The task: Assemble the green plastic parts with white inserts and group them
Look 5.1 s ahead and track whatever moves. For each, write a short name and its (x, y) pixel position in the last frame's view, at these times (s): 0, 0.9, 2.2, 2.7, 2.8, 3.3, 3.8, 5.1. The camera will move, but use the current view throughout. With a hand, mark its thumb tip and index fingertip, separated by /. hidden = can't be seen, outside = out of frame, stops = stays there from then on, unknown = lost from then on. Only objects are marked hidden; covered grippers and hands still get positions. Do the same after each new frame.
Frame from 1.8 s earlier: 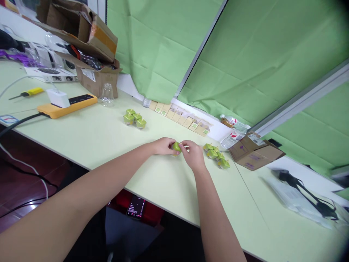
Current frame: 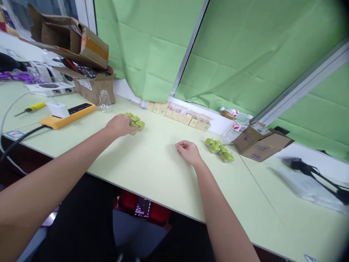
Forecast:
green plastic part: (214, 148) (215, 149) (184, 142) (179, 144) (179, 144) (179, 144) (179, 143) (172, 138)
white plastic insert: hidden hidden (182, 146) (183, 146) (183, 146) (184, 146) (184, 147) (194, 146)
left hand: (138, 129)/(130, 129) (184, 139)/(180, 140) (176, 141)/(178, 129) (179, 148)/(188, 141) (179, 147)/(188, 140) (180, 147)/(190, 142) (183, 150)/(188, 143) (171, 138)/(176, 136)
right hand: (177, 145)/(177, 147) (217, 147)/(219, 147) (182, 144)/(184, 142) (182, 141)/(181, 143) (181, 140)/(181, 144) (180, 141)/(181, 144) (181, 143)/(182, 145) (186, 144)/(192, 142)

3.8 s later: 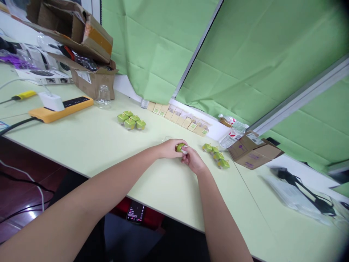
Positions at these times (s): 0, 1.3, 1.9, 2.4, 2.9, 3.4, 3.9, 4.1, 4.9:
green plastic part: (180, 148) (172, 141) (178, 145) (180, 146) (180, 146) stops
white plastic insert: (184, 151) (193, 151) hidden hidden hidden hidden (185, 153) (185, 153) hidden
left hand: (183, 155)/(189, 149) (171, 141)/(176, 140) (176, 148)/(182, 144) (177, 153)/(184, 147) (177, 154)/(184, 148) (178, 152)/(182, 146) (177, 148)/(180, 148) (176, 149)/(179, 150) (176, 147)/(180, 145)
right hand: (182, 148)/(181, 150) (186, 148)/(191, 147) (180, 149)/(176, 144) (179, 152)/(177, 150) (180, 152)/(181, 152) (187, 144)/(189, 146) (185, 144)/(189, 147) (186, 143)/(190, 149) (183, 145)/(184, 142)

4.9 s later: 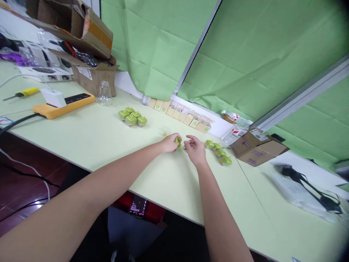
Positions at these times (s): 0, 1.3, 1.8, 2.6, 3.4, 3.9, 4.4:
green plastic part: (178, 142) (179, 141) (183, 140) (183, 141) (183, 142) (184, 141) (185, 139)
left hand: (177, 144)/(181, 141) (179, 144)/(185, 142) (183, 144)/(187, 142) (189, 144)/(187, 146) (182, 143)/(181, 142) (181, 140)/(179, 140) (182, 139)/(183, 139)
right hand: (184, 141)/(186, 138) (182, 142)/(181, 142) (185, 143)/(182, 141) (186, 145)/(181, 143) (184, 142)/(182, 140) (184, 141)/(183, 139) (184, 140)/(185, 137)

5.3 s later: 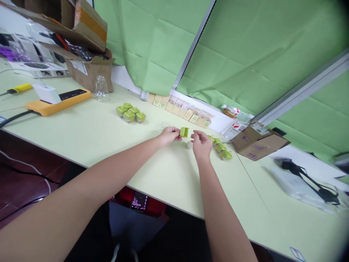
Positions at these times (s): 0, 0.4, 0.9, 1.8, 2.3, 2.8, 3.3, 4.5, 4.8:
white plastic insert: (189, 145) (189, 141) (191, 134) (187, 135) (184, 134) (186, 133) stops
right hand: (195, 133)/(193, 131) (186, 142)/(186, 136) (188, 135)/(193, 130) (184, 137)/(186, 131) (181, 136)/(185, 133) (184, 133)/(186, 132) stops

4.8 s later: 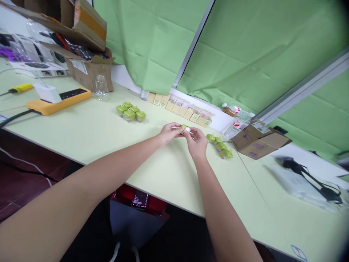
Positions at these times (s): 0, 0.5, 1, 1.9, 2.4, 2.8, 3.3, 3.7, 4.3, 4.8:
white plastic insert: (188, 130) (186, 128) (185, 127) (186, 131) (186, 133) (186, 135) (185, 131) (185, 132) (185, 134) (186, 137)
left hand: (186, 127)/(182, 127) (184, 124)/(182, 126) (182, 124)/(183, 126) (185, 126)/(185, 129) (184, 125)/(185, 130) (182, 130)/(182, 132) (182, 131)/(181, 132) (182, 133)/(182, 133) (182, 134)/(182, 134) (184, 135)/(182, 136)
right hand: (185, 131)/(188, 129) (189, 130)/(192, 130) (190, 131)/(192, 132) (191, 131)/(188, 128) (188, 133)/(186, 130) (186, 134)/(185, 130) (189, 133)/(187, 130) (188, 132)/(186, 131) (188, 132)/(185, 133) (189, 131)/(183, 134)

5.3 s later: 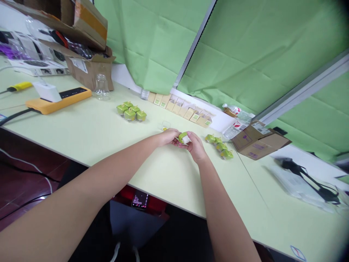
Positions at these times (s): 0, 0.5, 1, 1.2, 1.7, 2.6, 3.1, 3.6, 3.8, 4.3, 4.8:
white plastic insert: (186, 140) (186, 140) (184, 141) (185, 139) (185, 134) (184, 130) (184, 131) (185, 131) (184, 131) (185, 132) (186, 145)
right hand: (188, 132)/(183, 136) (187, 132)/(184, 136) (184, 135)/(184, 136) (185, 134)/(184, 135) (185, 135)/(183, 132) (184, 137)/(184, 133) (185, 137)/(183, 134) (185, 139)/(183, 135) (186, 138)/(183, 135) (186, 144)/(183, 136) (188, 134)/(184, 135)

